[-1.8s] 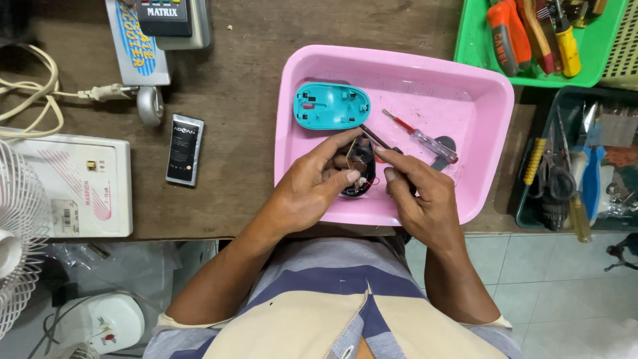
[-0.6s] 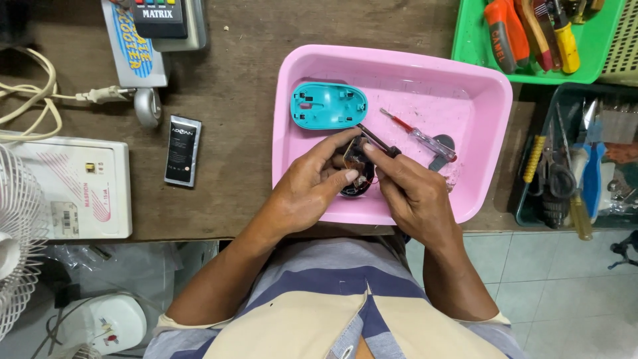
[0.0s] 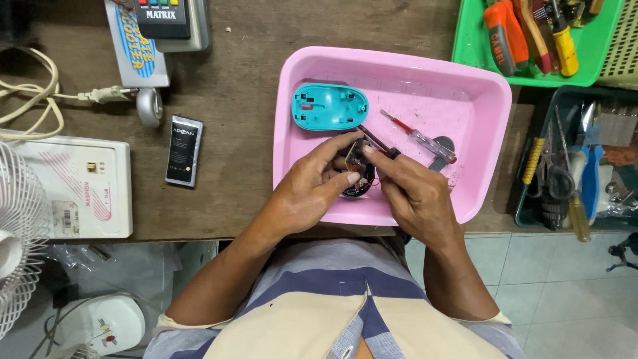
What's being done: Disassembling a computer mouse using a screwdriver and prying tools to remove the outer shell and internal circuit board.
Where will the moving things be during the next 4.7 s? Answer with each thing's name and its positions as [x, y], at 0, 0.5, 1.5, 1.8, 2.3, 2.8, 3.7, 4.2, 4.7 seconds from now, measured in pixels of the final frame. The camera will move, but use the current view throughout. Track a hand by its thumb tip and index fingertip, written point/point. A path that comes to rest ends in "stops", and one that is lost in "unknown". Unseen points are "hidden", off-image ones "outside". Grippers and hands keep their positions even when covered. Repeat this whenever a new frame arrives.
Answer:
right hand: [385, 173]/[366, 152] [390, 177]/[373, 158] [383, 178]/[371, 158] [383, 175]/[373, 153] [387, 178]/[374, 167] [377, 180]/[365, 161] [373, 181]/[361, 163] [369, 171]/[363, 148] [365, 170]/[355, 148]

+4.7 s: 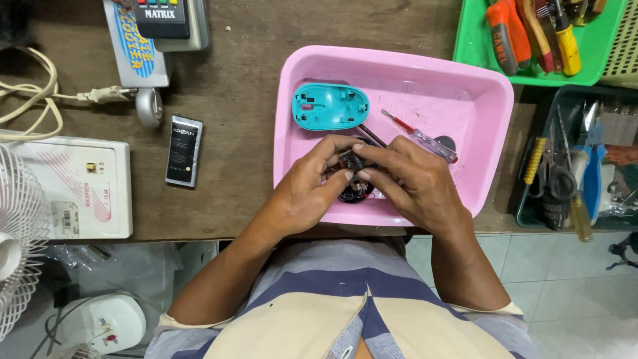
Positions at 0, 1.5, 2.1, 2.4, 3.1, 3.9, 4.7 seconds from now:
black mouse bottom shell: [355, 177] [358, 171] [361, 163] [367, 167] [380, 184] [374, 178] [375, 181]
mouse circuit board: [354, 168] [376, 163] [385, 157] [387, 158] [397, 175] [389, 177] [387, 182]
left hand: [345, 172]/[362, 144] [345, 164]/[344, 131] [356, 169]/[351, 127] [365, 175]/[362, 134] [388, 208]/[385, 144] [378, 207]/[382, 144] [378, 212]/[390, 148]
right hand: [366, 171]/[357, 149] [365, 185]/[381, 140] [376, 180]/[391, 135] [379, 181]/[393, 134] [389, 200]/[396, 145] [396, 196]/[392, 154] [387, 199]/[394, 163]

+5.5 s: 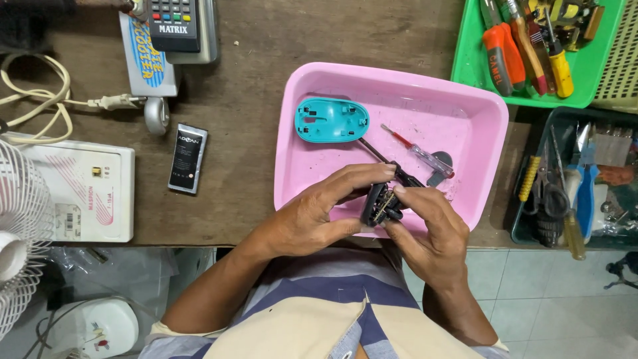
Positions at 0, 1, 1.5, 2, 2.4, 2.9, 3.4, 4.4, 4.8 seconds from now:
black mouse bottom shell: [373, 201] [373, 200] [370, 203] [364, 205] [365, 202] [371, 200] [369, 196] [363, 189] [360, 187]
mouse circuit board: [386, 202] [384, 201] [392, 199] [395, 198] [389, 196] [390, 199] [388, 196] [408, 195] [404, 186]
clear plastic sensor lens: hidden hidden hidden hidden hidden [370, 216] [370, 218] [358, 212] [354, 208]
left hand: [372, 227]/[390, 174] [369, 229]/[387, 167] [373, 234]/[384, 169] [368, 235]/[378, 170] [367, 231]/[380, 170] [366, 226]/[384, 167] [360, 219]/[380, 162] [338, 173]/[368, 153] [338, 168]/[363, 152]
right hand: [384, 219]/[398, 189] [381, 217]/[393, 183] [387, 218]/[396, 180] [389, 219]/[394, 179] [384, 216]/[392, 176] [386, 217]/[395, 175] [383, 213]/[396, 173] [424, 204]/[410, 161] [400, 191]/[404, 151]

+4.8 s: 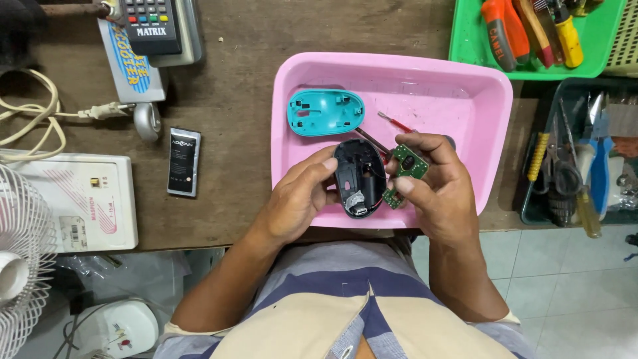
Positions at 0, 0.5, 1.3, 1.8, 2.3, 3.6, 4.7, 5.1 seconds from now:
black mouse bottom shell: [359, 178] [357, 179] [357, 179] [360, 178] [363, 177] [359, 172] [361, 164] [360, 167]
clear plastic sensor lens: [355, 200] [351, 201] [347, 196] [353, 196] [355, 194] [347, 185] stops
left hand: [335, 161]/[361, 141] [335, 161]/[358, 143] [337, 165]/[343, 134] [333, 184]/[336, 193] [338, 182]/[339, 192] [339, 194]/[335, 144] [341, 172]/[349, 147] [342, 172]/[352, 150]
right hand: [401, 180]/[403, 138] [393, 170]/[393, 135] [371, 173]/[375, 140] [372, 171]/[375, 145] [373, 171]/[377, 144] [374, 168]/[379, 142] [392, 155]/[385, 133] [397, 153]/[385, 134]

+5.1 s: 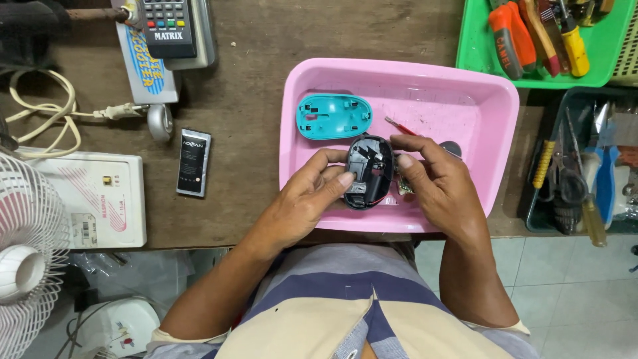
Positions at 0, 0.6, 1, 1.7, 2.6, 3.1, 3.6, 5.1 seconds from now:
clear plastic sensor lens: [358, 187] [357, 188] [357, 188] hidden [368, 172] [363, 178] [359, 181] [357, 182]
right hand: [405, 159]/[393, 140] [412, 152]/[394, 141] [410, 167]/[412, 151] [365, 197]/[364, 187] [377, 177]/[372, 157] [375, 174]/[364, 163] [373, 178]/[361, 169] [365, 190]/[363, 181]

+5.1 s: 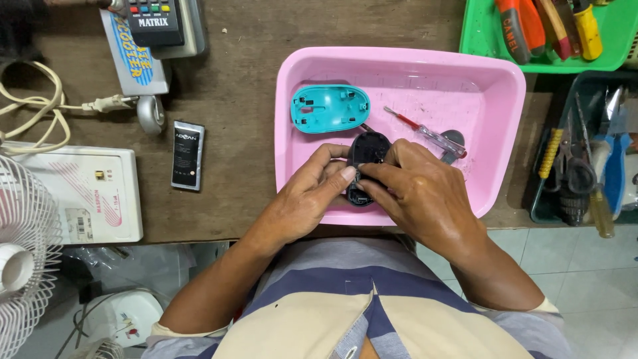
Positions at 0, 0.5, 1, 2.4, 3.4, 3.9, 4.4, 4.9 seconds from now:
black mouse bottom shell: [367, 168] [366, 168] [366, 169] [381, 175] [378, 175] [372, 177] stops
mouse circuit board: hidden hidden hidden [416, 184] [406, 178] [372, 179] stops
right hand: [366, 183]/[364, 173] [367, 181]/[364, 169] [368, 184]/[363, 171] [433, 179]/[411, 158] [418, 179]/[425, 150] [371, 175]/[380, 151] [371, 167]/[385, 149] [374, 176]/[385, 146]

